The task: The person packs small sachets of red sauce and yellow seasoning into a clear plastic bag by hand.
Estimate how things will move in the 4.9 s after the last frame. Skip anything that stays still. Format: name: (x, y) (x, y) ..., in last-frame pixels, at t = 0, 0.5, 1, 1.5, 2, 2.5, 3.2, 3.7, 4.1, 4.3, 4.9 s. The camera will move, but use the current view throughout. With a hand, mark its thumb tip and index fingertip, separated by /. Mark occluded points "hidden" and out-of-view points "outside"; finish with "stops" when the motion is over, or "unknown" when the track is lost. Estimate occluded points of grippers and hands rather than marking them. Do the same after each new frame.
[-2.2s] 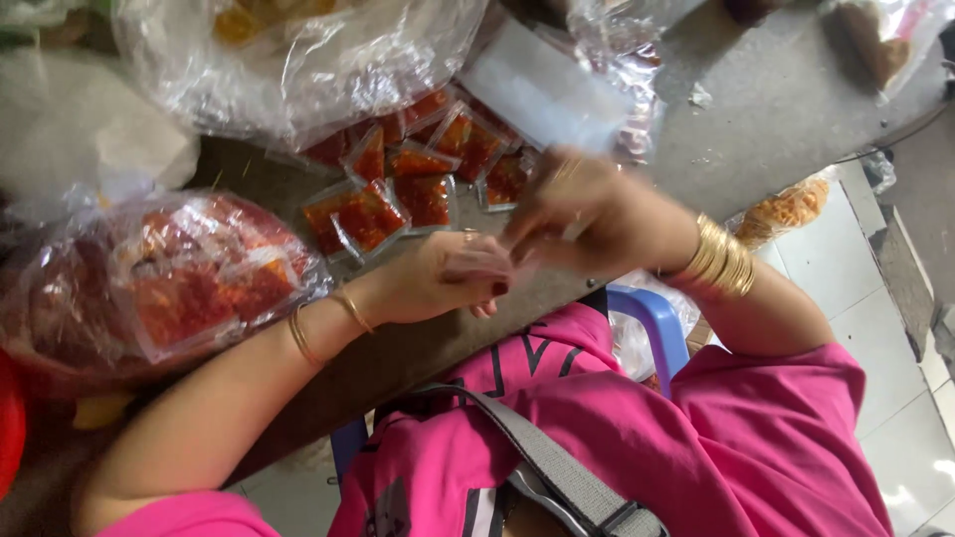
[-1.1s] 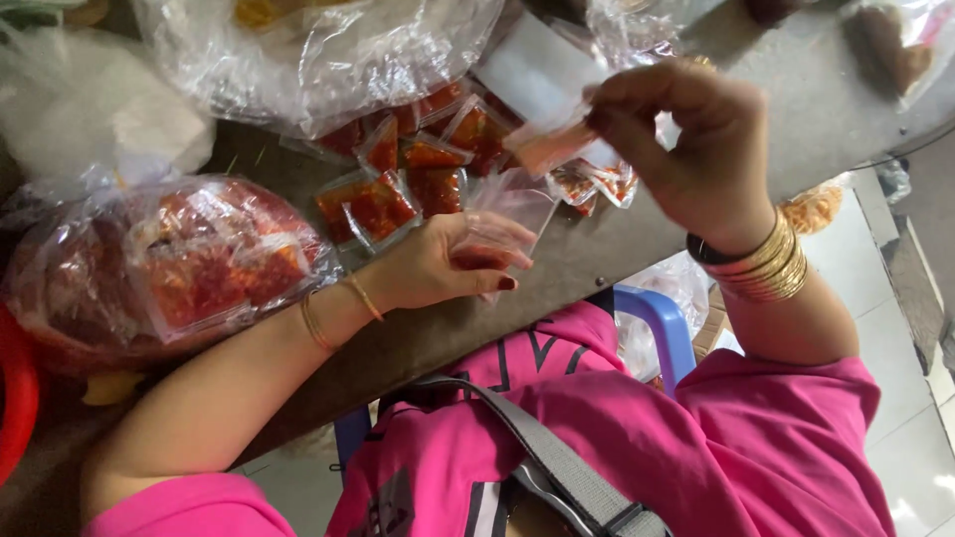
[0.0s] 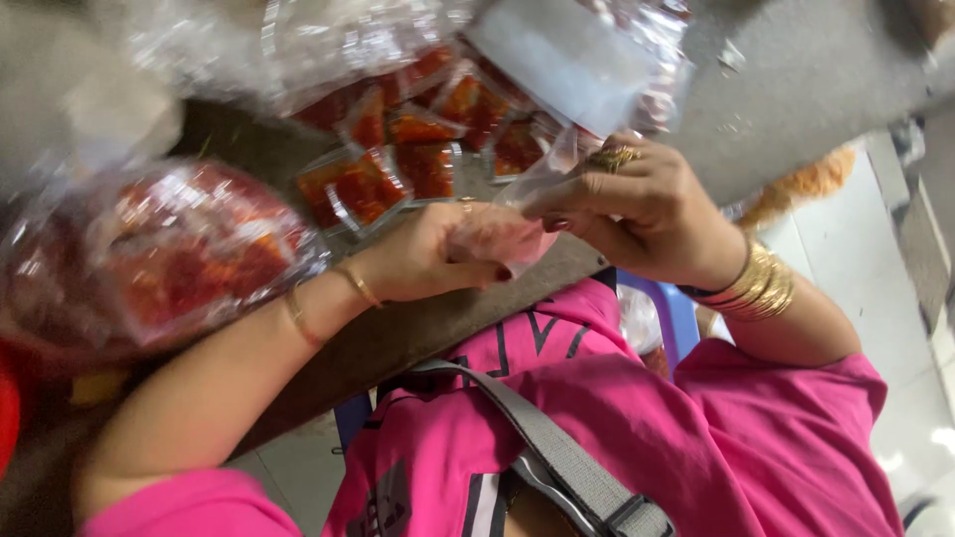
small clear bag with sachets: (510, 227) (762, 251) hidden hidden hidden hidden hidden hidden hidden hidden hidden
stack of clear plastic bags: (560, 63) (560, 63) (560, 63) (560, 63) (528, 35) (593, 50) (513, 129) (478, 153) (484, 188) (457, 183) (333, 166)
small clear plastic bag: hidden hidden hidden hidden hidden hidden (590, 17) (567, 9) (564, 31) (564, 31) (584, 232)
left hand: (507, 281)/(530, 217) (507, 267)/(521, 237) (524, 257)/(534, 262) (514, 239)/(512, 246) (483, 219)/(492, 210) (630, 206)/(639, 12) (586, 146)/(589, 119) (525, 219)/(517, 186) (568, 232)/(563, 209) (511, 214)/(508, 226) (444, 175)/(429, 148)
right hand: (561, 211)/(530, 210) (804, 259)/(795, 259) (817, 194)/(819, 233) (553, 114)/(564, 86) (565, 115)/(572, 15) (649, 103)/(604, 98) (621, 55)/(632, 1) (634, 80)/(626, 73) (622, 203)/(614, 202) (595, 158)/(580, 137) (602, 207)/(580, 203)

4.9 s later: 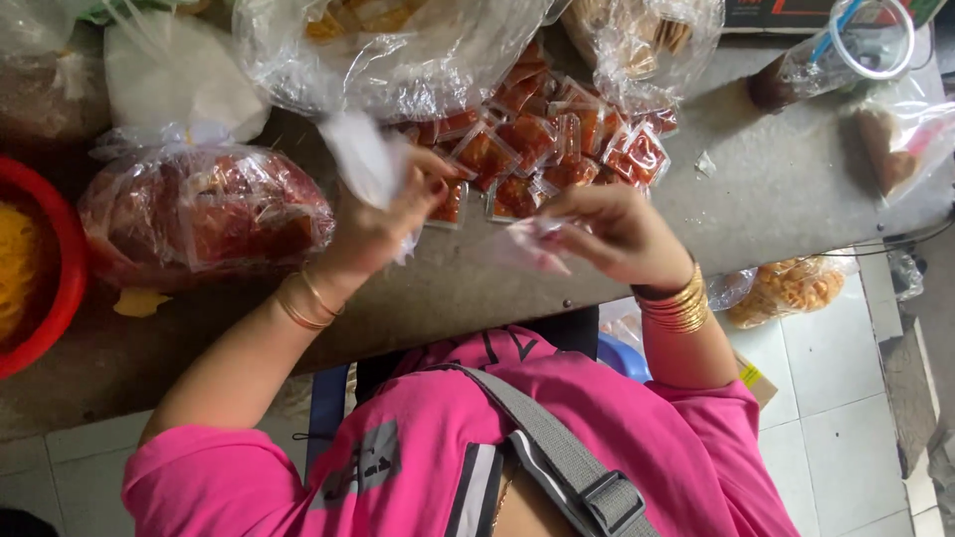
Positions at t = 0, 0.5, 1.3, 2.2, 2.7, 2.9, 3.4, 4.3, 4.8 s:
stack of clear plastic bags: (369, 167) (460, 209) (437, 201) (439, 226) (443, 221) (448, 218) (459, 236) (437, 222) (443, 222)
small clear plastic bag: (530, 245) (493, 260) (482, 246) (498, 259) (498, 266) (496, 270) (530, 243) (545, 272) (522, 275)
yellow seasoning sachet: hidden hidden (519, 110) (546, 216) (511, 235) (501, 246) (541, 229) (541, 241) (532, 247)
left hand: (442, 186)/(436, 166) (485, 227)/(490, 223) (479, 225)/(475, 216) (496, 245)/(487, 232) (493, 237)/(491, 228) (491, 239)/(496, 227) (502, 262)/(502, 244) (517, 244)/(497, 253) (514, 250)/(522, 258)
right hand: (550, 233)/(537, 229) (427, 22)/(413, 24) (532, 117)/(532, 91) (564, 213)/(564, 202) (538, 223)/(538, 216) (521, 241)/(522, 230) (555, 246)/(556, 247) (586, 262)/(575, 251) (540, 283)/(558, 254)

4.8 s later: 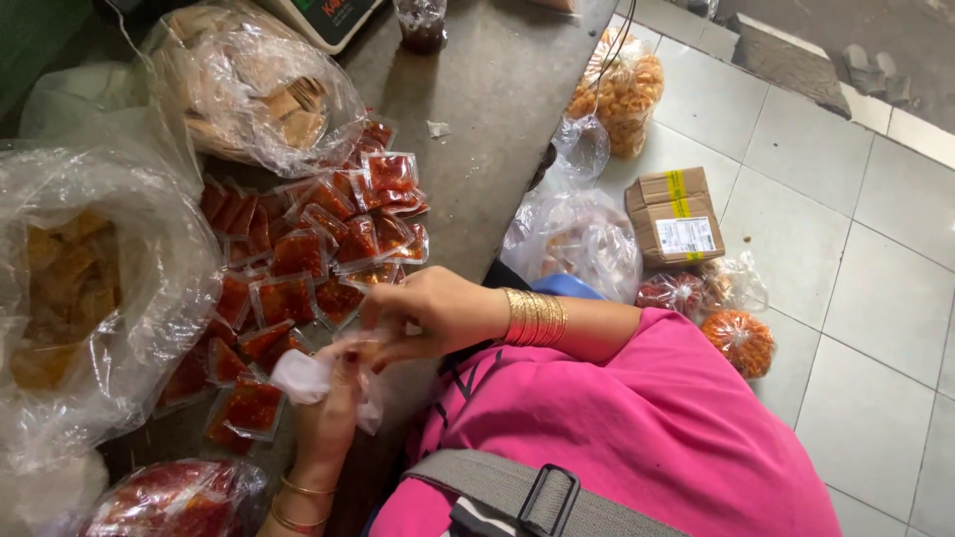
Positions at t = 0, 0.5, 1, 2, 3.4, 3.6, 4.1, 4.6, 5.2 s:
stack of clear plastic bags: (303, 376) (315, 385) (326, 358) (314, 348) (300, 347) (290, 350) stops
small clear plastic bag: (363, 373) (384, 375) (388, 303) (360, 290) (338, 301) (347, 286) (342, 285) (343, 284) (334, 286)
yellow seasoning sachet: (361, 337) (370, 339) (377, 341) (353, 325) (352, 323) (344, 322) stops
red sauce sachet: hidden hidden hidden (338, 211) (365, 326) (357, 325) stops
tan seasoning sachet: hidden hidden hidden hidden hidden hidden hidden (311, 129) (336, 231)
left hand: (352, 352)/(373, 343) (364, 361)/(370, 343) (366, 346)/(353, 351) (351, 340)/(340, 365) (337, 345)/(338, 338) (335, 338)/(326, 319) stops
right hand: (378, 365)/(372, 328) (399, 390)/(426, 359) (400, 233)/(404, 231) (353, 179)/(355, 178) (336, 279)/(325, 288) (310, 119)/(331, 125) (290, 154)/(288, 128) (338, 111)/(332, 116) (357, 208)/(341, 202)

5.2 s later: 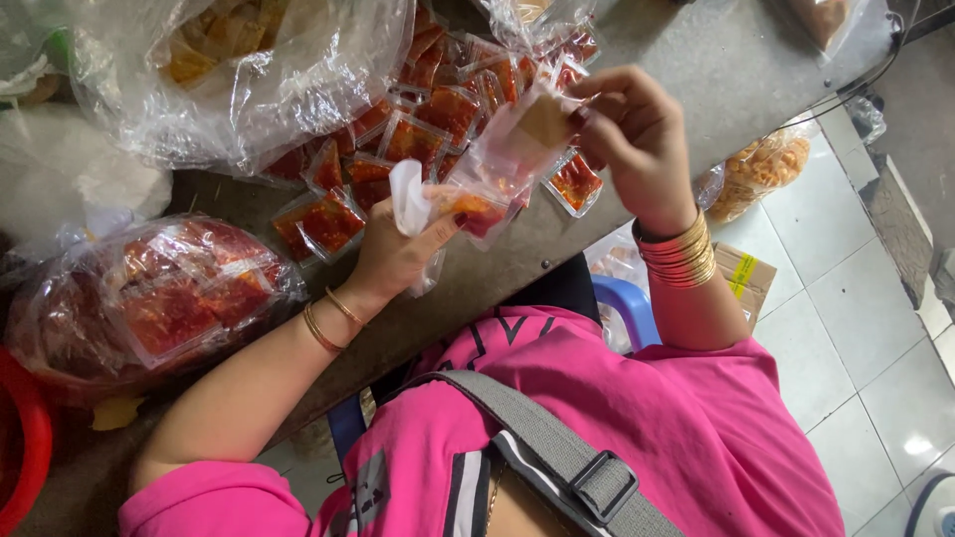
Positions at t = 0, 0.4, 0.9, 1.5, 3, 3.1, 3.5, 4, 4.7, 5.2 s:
stack of clear plastic bags: (409, 201) (407, 205) (397, 189) (420, 188) (437, 211) (432, 210) (432, 207) (433, 210) (426, 204) (445, 213)
small clear plastic bag: (497, 172) (494, 189) (711, 196) hidden hidden hidden hidden hidden hidden hidden
yellow seasoning sachet: (467, 204) (462, 208) (700, 181) hidden hidden hidden hidden hidden hidden hidden
red sauce sachet: (479, 216) (475, 229) (710, 210) hidden hidden hidden hidden hidden hidden hidden
tan seasoning sachet: (546, 121) (500, 206) (705, 200) hidden hidden hidden hidden hidden hidden hidden
small clear plastic bag: hidden hidden (429, 260) (464, 253) (475, 257) (473, 253) (483, 242) (483, 246) (474, 244) (476, 266)
yellow seasoning sachet: hidden hidden hidden hidden hidden hidden (590, 169) (584, 180) (535, 156) (516, 185)
red sauce sachet: (575, 182) (575, 182) (575, 182) (575, 182) (575, 182) (575, 182) (575, 182) (579, 201) (503, 175) (494, 202)
left hand: (458, 219)/(456, 195) (466, 222)/(464, 206) (417, 209)/(446, 176) (467, 212)/(469, 206) (465, 222)/(470, 226) (467, 223)/(469, 225) (475, 222)/(471, 224) (478, 222)/(474, 217) (468, 219)/(465, 221) (472, 228)/(467, 221)
right hand: (584, 111)/(575, 95) (554, 171)/(515, 177) (755, 184)/(744, 190) (721, 192)/(717, 193) unknown

